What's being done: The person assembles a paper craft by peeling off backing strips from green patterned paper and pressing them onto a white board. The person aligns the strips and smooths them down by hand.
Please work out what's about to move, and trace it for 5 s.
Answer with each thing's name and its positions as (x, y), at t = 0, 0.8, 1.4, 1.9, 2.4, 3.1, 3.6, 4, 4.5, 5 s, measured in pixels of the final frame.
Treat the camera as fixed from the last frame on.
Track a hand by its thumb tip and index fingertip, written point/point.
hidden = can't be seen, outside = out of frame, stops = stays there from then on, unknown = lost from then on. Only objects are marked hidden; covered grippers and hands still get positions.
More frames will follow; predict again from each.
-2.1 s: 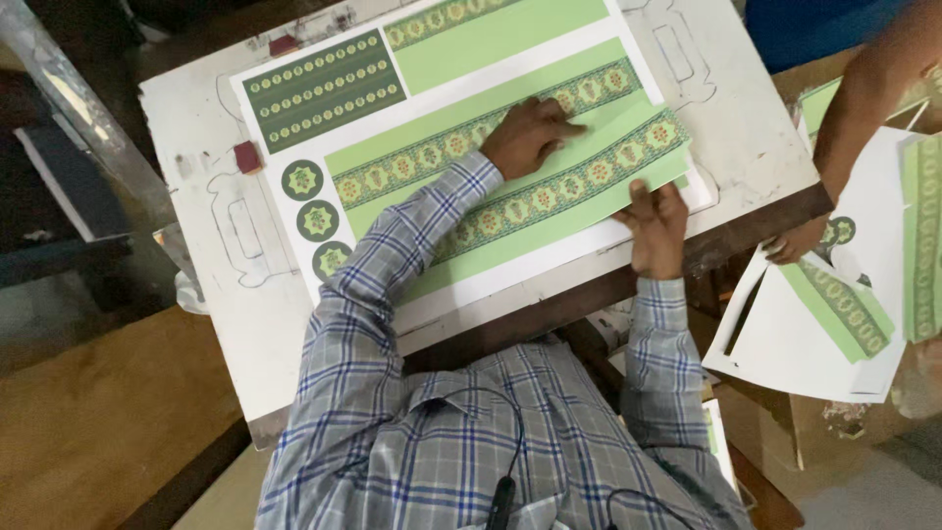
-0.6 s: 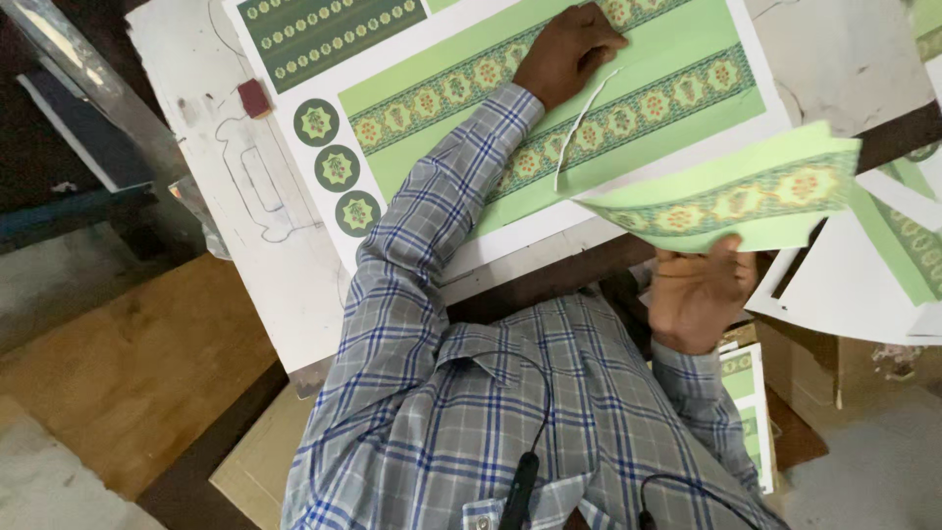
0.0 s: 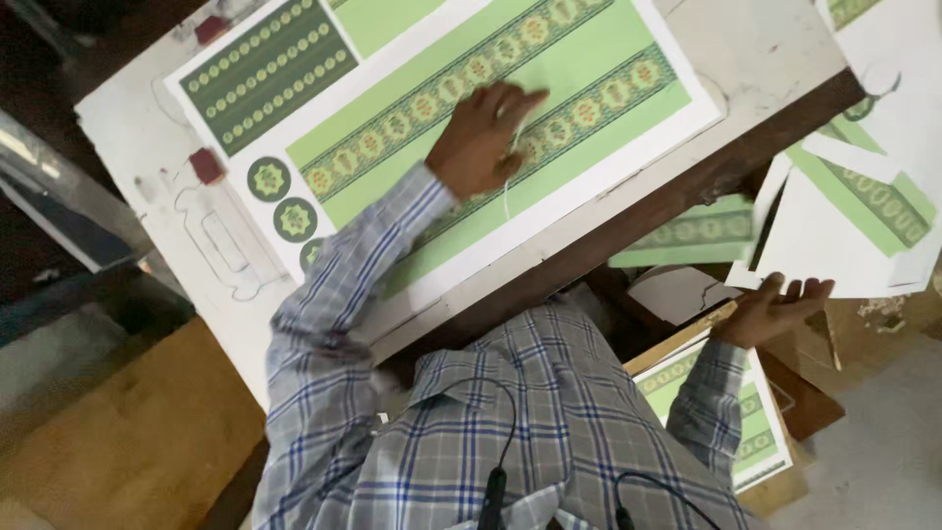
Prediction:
small green paper scrap: hidden hidden hidden hidden (492, 208) (545, 186) (730, 240) hidden hidden hidden
left hand: (518, 155)/(540, 91) (484, 208)/(497, 156) (487, 228)/(478, 147) (486, 212)/(474, 162) (447, 186)/(445, 170) (461, 197)/(452, 164) (442, 221)/(435, 173) (433, 257)/(431, 215) (431, 251)/(432, 221) (409, 261)/(436, 212)
right hand: (779, 270)/(833, 273) (551, 146)/(543, 116) (543, 162)/(532, 135) (510, 190)/(513, 149) (490, 228)/(473, 214) (568, 180)/(573, 183) (790, 211)/(811, 189) (493, 248)/(480, 230) (477, 236)/(464, 219) (462, 238)/(456, 216)

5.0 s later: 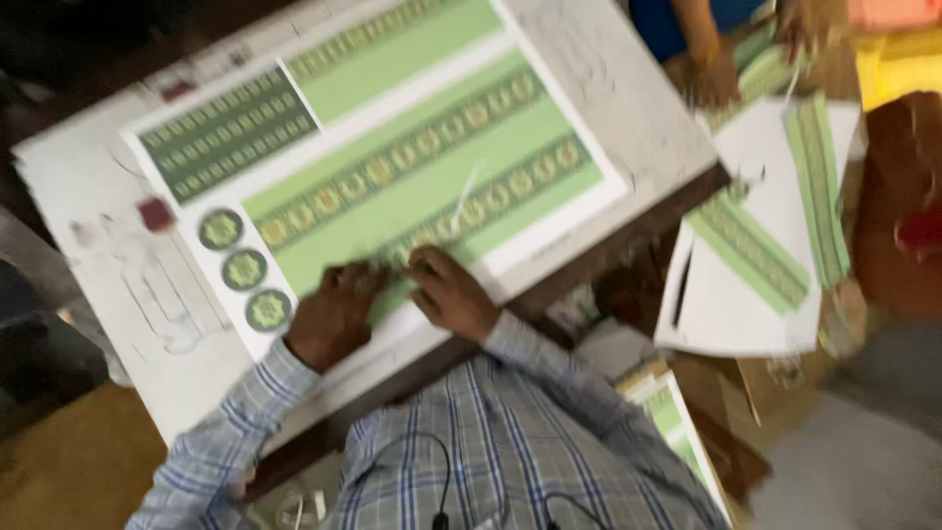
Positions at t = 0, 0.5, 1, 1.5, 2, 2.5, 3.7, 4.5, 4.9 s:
left hand: (356, 316)/(386, 269) (360, 302)/(388, 256) (335, 306)/(309, 247) (280, 356)/(255, 321) (355, 349)/(333, 310) (367, 328)/(362, 295) (399, 335)/(379, 276) (387, 315)/(378, 301) (392, 317)/(381, 304)
right hand: (409, 294)/(405, 273) (404, 288)/(401, 263) (406, 290)/(396, 258) (383, 325)/(361, 290) (402, 292)/(392, 268) (448, 330)/(443, 287) (438, 307)/(420, 283) (430, 316)/(410, 282) (418, 321)/(410, 293)

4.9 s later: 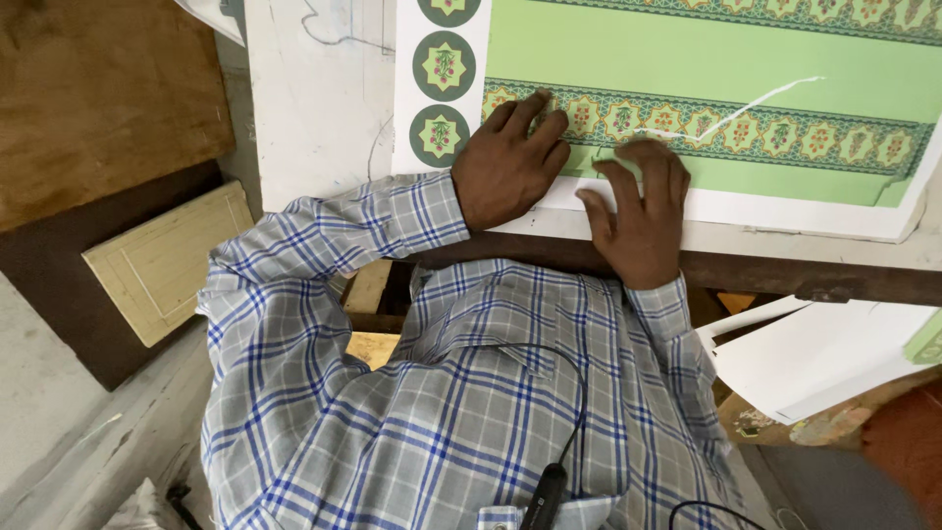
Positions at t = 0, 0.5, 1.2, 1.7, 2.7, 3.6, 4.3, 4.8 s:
white-backed curved green paper piece: hidden (587, 142) (602, 95) (635, 94) (624, 140) (697, 195) (727, 322) hidden
left hand: (549, 168)/(550, 146) (522, 198)/(485, 77) (519, 193)/(484, 74) (514, 190)/(481, 71) (558, 66)/(613, 35) (546, 45)/(608, 31) (541, 60)/(601, 35) (537, 54)/(598, 23)
right hand: (575, 195)/(596, 161) (544, 176)/(553, 156) (631, 79)/(635, 92) (681, 86)/(667, 61) (637, 200)/(644, 205) (699, 269)/(691, 289) (741, 375)/(723, 364) (779, 268)/(786, 266)

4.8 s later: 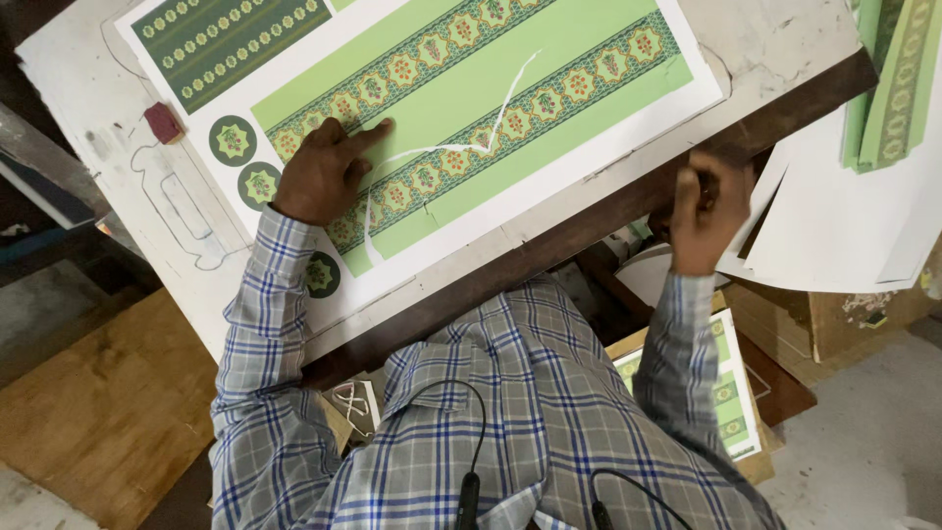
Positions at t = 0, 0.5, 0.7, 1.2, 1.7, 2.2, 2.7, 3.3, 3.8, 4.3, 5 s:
stack of green printed sheets: (419, 88) (419, 88) (416, 66) (425, 66) (417, 59) (415, 47) (421, 51) (401, 33) (418, 62) (401, 43) (392, 53)
left hand: (367, 169)/(386, 124) (367, 168)/(384, 122) (368, 169)/(385, 125) (366, 171)/(383, 126) (369, 168)/(383, 121) (369, 170)/(367, 121) (377, 238)/(339, 167) (324, 260)/(331, 222) (370, 275)/(369, 236) (389, 254)/(380, 214) (396, 256)/(385, 215)
right hand: (692, 173)/(699, 165) (702, 42)/(721, 67) (733, 40)/(730, 43) (729, 73)/(723, 49) (720, 58)/(724, 41) (678, 55)/(687, 47) outside outside (714, 58)/(725, 42) (714, 34)/(722, 13) (734, 42)/(734, 16)

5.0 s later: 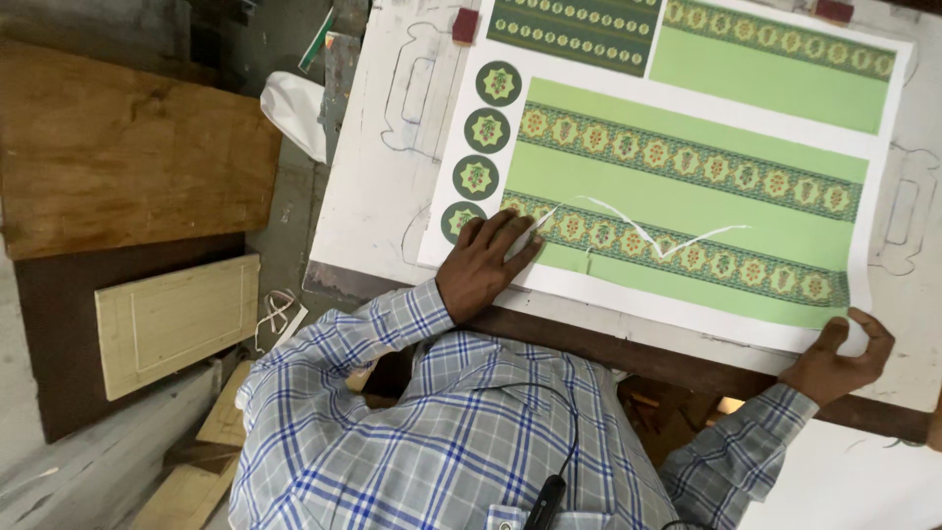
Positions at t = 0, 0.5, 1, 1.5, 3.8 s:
stack of green printed sheets: (665, 150) (630, 177) (633, 176) (631, 161) (631, 161)
short green patterned paper piece: hidden (788, 291) (788, 291) (804, 297) (704, 476)
left hand: (511, 267)/(538, 235) (591, 297)/(637, 251) (727, 309)/(769, 272) (729, 328)/(784, 298) (760, 258)/(798, 232)
right hand: (833, 334)/(850, 320) (789, 342)/(808, 330) (778, 337)/(823, 335) (824, 326)/(877, 342) (749, 492)/(749, 492)

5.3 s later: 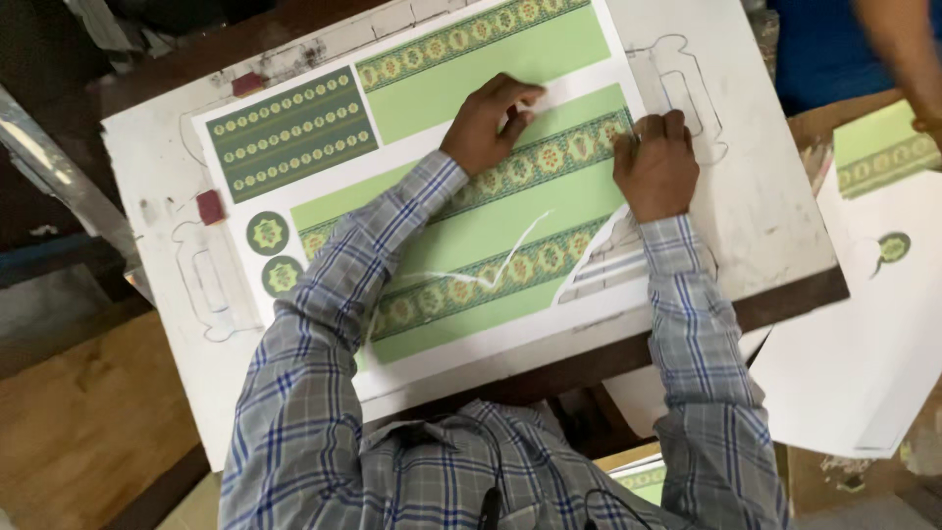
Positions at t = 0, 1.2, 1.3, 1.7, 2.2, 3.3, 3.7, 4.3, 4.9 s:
wide green patterned paper strip: (493, 184) (510, 193) (506, 193) (500, 197) (500, 194) (522, 189) (517, 200) (497, 204) (503, 191)
left hand: (527, 118)/(540, 93) (545, 121)/(580, 100) (544, 122)/(580, 100) (543, 126)/(583, 97) (541, 124)/(574, 98) (591, 168)/(622, 103) (605, 169)/(608, 163) (510, 159)/(533, 141) (535, 203)/(545, 163)
right hand: (624, 138)/(639, 133) (623, 140)/(622, 130) (621, 137)/(622, 127) (601, 135)/(602, 116) (606, 140)/(596, 140) (639, 196)/(654, 161) (639, 204)/(650, 171) (609, 187)/(585, 155) (632, 160)/(629, 123)

